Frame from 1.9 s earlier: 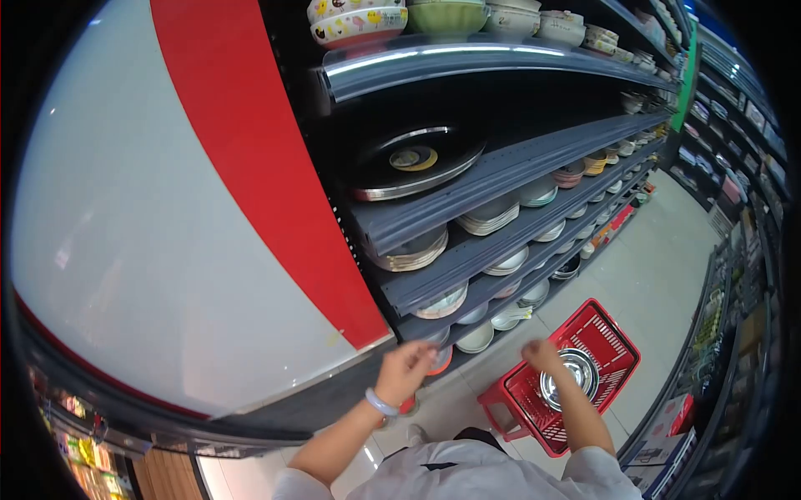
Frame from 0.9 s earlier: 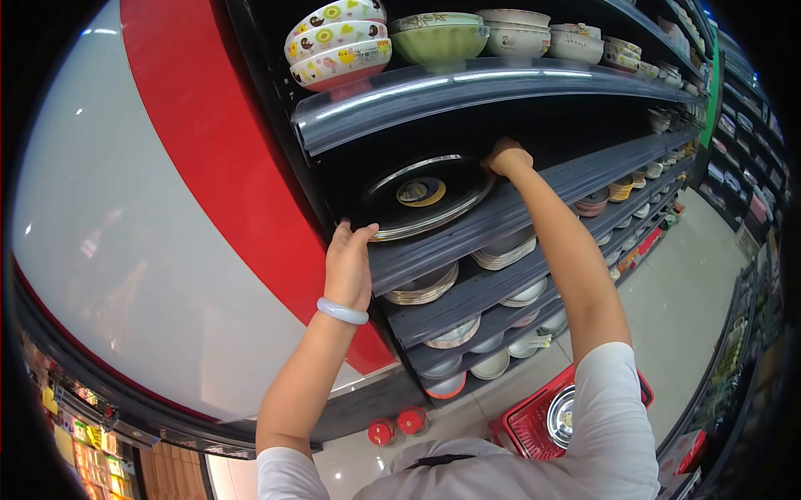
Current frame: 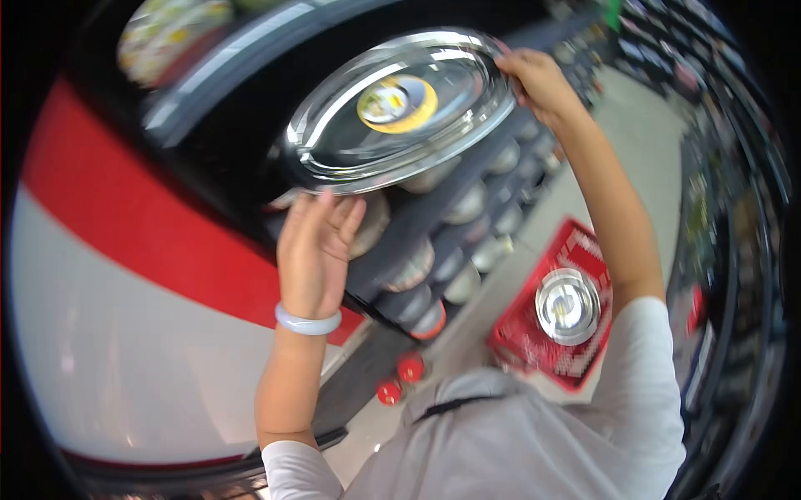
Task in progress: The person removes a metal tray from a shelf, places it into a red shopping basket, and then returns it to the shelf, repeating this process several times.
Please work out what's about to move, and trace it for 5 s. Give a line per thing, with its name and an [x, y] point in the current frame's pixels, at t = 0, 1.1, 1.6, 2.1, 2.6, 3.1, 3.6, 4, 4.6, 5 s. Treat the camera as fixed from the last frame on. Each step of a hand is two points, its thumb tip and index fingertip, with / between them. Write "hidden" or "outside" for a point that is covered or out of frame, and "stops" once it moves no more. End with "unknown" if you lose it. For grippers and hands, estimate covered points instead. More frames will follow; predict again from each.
oval steel tray with sticker: [400, 111] [570, 309] [574, 298] [575, 294] [576, 292] [560, 290] stops
left hand: [323, 195]/[330, 171] [541, 305]/[542, 302] [547, 298]/[547, 295] [550, 293]/[549, 289] [551, 291]/[551, 290] [537, 296]/[535, 296] [391, 229]/[394, 221] [272, 212]/[282, 208] [263, 201]/[284, 198] [261, 207]/[282, 198]
right hand: [497, 57]/[502, 69] [593, 340]/[592, 338] [598, 324]/[597, 322] [595, 322]/[595, 322] [594, 320]/[589, 321] [581, 323]/[575, 329] [482, 139]/[479, 139] [370, 90]/[380, 81] [376, 82]/[378, 76] [373, 89]/[376, 80]

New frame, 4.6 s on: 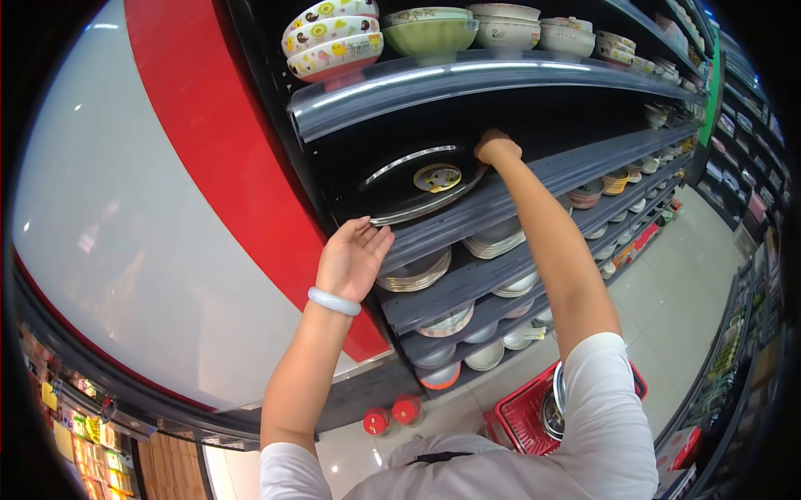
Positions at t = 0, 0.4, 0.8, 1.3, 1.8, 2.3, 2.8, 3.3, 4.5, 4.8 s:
oval steel tray with sticker: [423, 185] [421, 186] [423, 185] [423, 184] [414, 176] [477, 202] [605, 363] [591, 399] [594, 391] [594, 392]
left hand: [362, 217]/[376, 220] [358, 221]/[375, 220] [355, 223]/[370, 223] [355, 223]/[368, 224] [353, 229]/[372, 226] [420, 246]/[433, 242] [562, 363]/[570, 358] [563, 390]/[564, 390] [571, 388]/[560, 392] [568, 388]/[559, 394]
right hand: [482, 151]/[486, 145] [477, 155]/[482, 148] [481, 152]/[482, 146] [476, 157]/[483, 159] [471, 129]/[475, 133] [580, 186]/[581, 187] [616, 409]/[613, 408] [581, 436]/[580, 436] [583, 425]/[578, 430] [585, 426]/[577, 431]

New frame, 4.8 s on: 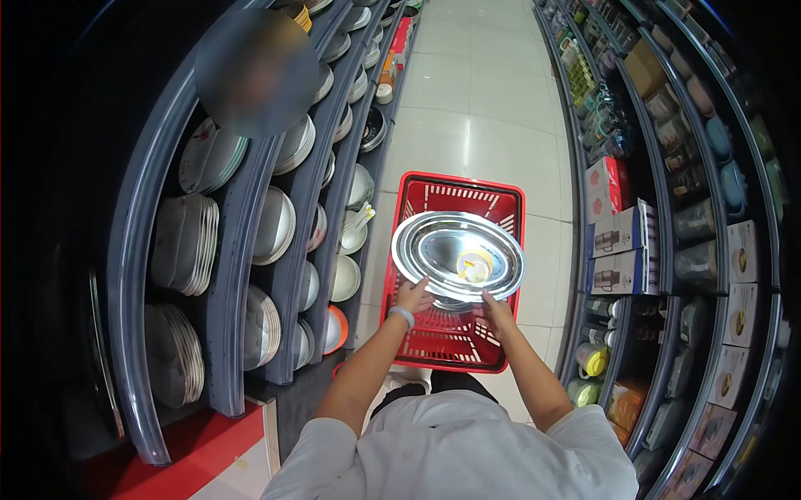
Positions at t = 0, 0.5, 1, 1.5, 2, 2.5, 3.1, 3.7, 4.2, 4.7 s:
oval steel tray with sticker: [458, 256] [422, 303] [422, 303] [422, 303] [422, 303] hidden hidden hidden hidden hidden
oval steel tray with sticker: [100, 352] [100, 352] [100, 352] [96, 353] [83, 373] [444, 283] [464, 257] stops
left hand: [426, 276]/[425, 283] [371, 326]/[374, 320] [128, 486]/[126, 471] [110, 464]/[115, 445] [130, 489]/[132, 479] [377, 325]/[367, 312] [423, 279]/[410, 271] [420, 277]/[395, 262] [416, 274]/[391, 254] [418, 276]/[395, 255]
right hand: [483, 292]/[481, 296] [430, 304]/[431, 304] [72, 286]/[79, 263] [89, 273]/[94, 272] [68, 258]/[83, 255] [530, 288]/[536, 283] [519, 278]/[526, 275] [513, 273]/[522, 274] [510, 278]/[526, 287] [511, 279]/[526, 288]

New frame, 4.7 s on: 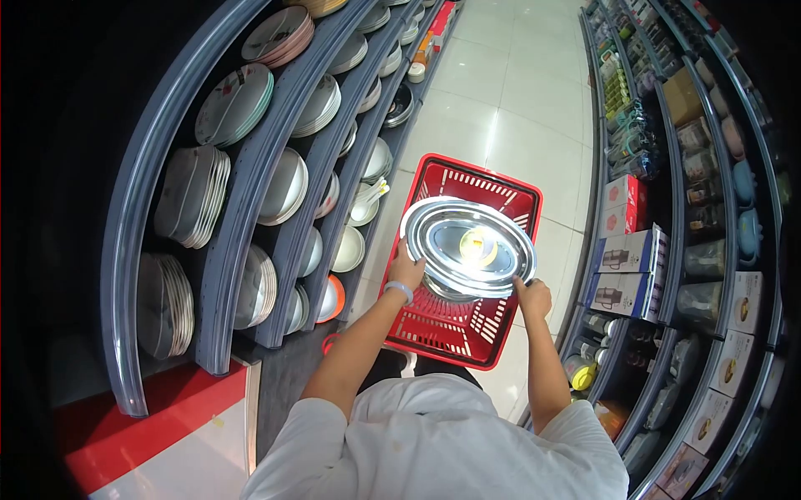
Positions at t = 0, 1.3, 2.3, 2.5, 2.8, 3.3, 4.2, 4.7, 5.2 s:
oval steel tray with sticker: [468, 246] [460, 216] [81, 295] [88, 289] stops
oval steel tray with sticker: hidden [453, 243] [453, 243] [453, 243] [453, 243] [453, 243] [453, 243] [468, 247] [485, 250]
left hand: [423, 260]/[403, 235] [388, 263]/[380, 252] [92, 385]/[96, 381] [95, 383]/[99, 372] [94, 386]/[99, 371] [85, 416]/[89, 393] [403, 279]/[390, 263] [401, 269]/[392, 261] [412, 277]/[403, 270]
right hand: [516, 279]/[529, 290] [563, 235]/[560, 235] [74, 205]/[93, 196] [85, 199]/[102, 191] [91, 199]/[109, 189] [72, 208]/[89, 180] [539, 269]/[533, 279] [521, 255]/[522, 256] [532, 262]/[535, 263]

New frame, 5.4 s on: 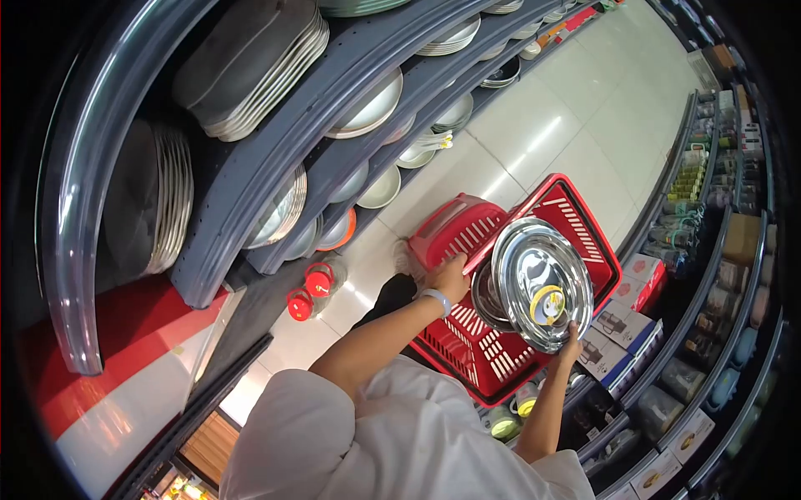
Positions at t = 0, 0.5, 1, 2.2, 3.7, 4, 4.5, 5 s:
oval steel tray with sticker: [542, 284] [556, 288] [591, 230] [594, 141] [653, 100] outside hidden [42, 176]
red shopping basket: [513, 290] [525, 288] [569, 237] [576, 152] [566, 159] stops
left hand: [465, 274]/[461, 263] [484, 255]/[484, 244] [532, 203]/[525, 192] [546, 123]/[533, 115] [630, 80]/[624, 86] outside unknown
right hand: [575, 323]/[571, 321] [580, 336]/[577, 335] [621, 275]/[619, 274] [633, 168]/[630, 171] [700, 153]/[697, 150] unknown

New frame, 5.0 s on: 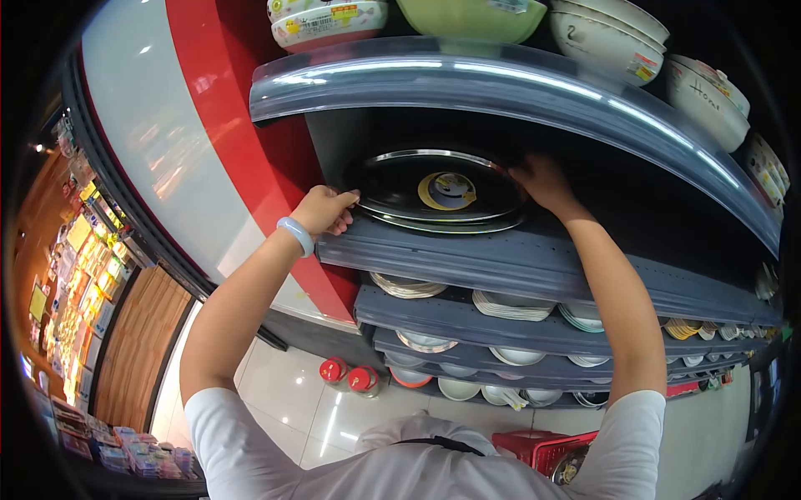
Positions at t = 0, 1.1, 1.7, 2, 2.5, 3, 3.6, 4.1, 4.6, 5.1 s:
oval steel tray with sticker: [616, 468] [616, 468] [616, 468] [616, 468] [608, 474] [604, 475] [613, 483] [664, 406] [513, 211] [439, 190]
oval steel tray with sticker: [438, 186] [443, 199] [452, 204] [452, 204] [452, 204] [452, 204] [452, 204] [452, 204] hidden hidden
left hand: [359, 191]/[353, 208] [365, 201]/[357, 218] [451, 315]/[439, 314] [584, 402]/[580, 404] [610, 440]/[611, 431] [607, 442]/[610, 432] [622, 455]/[627, 436] [637, 383]/[639, 351] [403, 196]/[380, 178] [352, 178]/[338, 176]
right hand: [512, 168]/[522, 169] [515, 185]/[527, 186] [635, 247]/[641, 242] [679, 443]/[678, 442] outside outside outside [693, 451]/[700, 445] [625, 227]/[627, 216] [530, 183]/[536, 183]

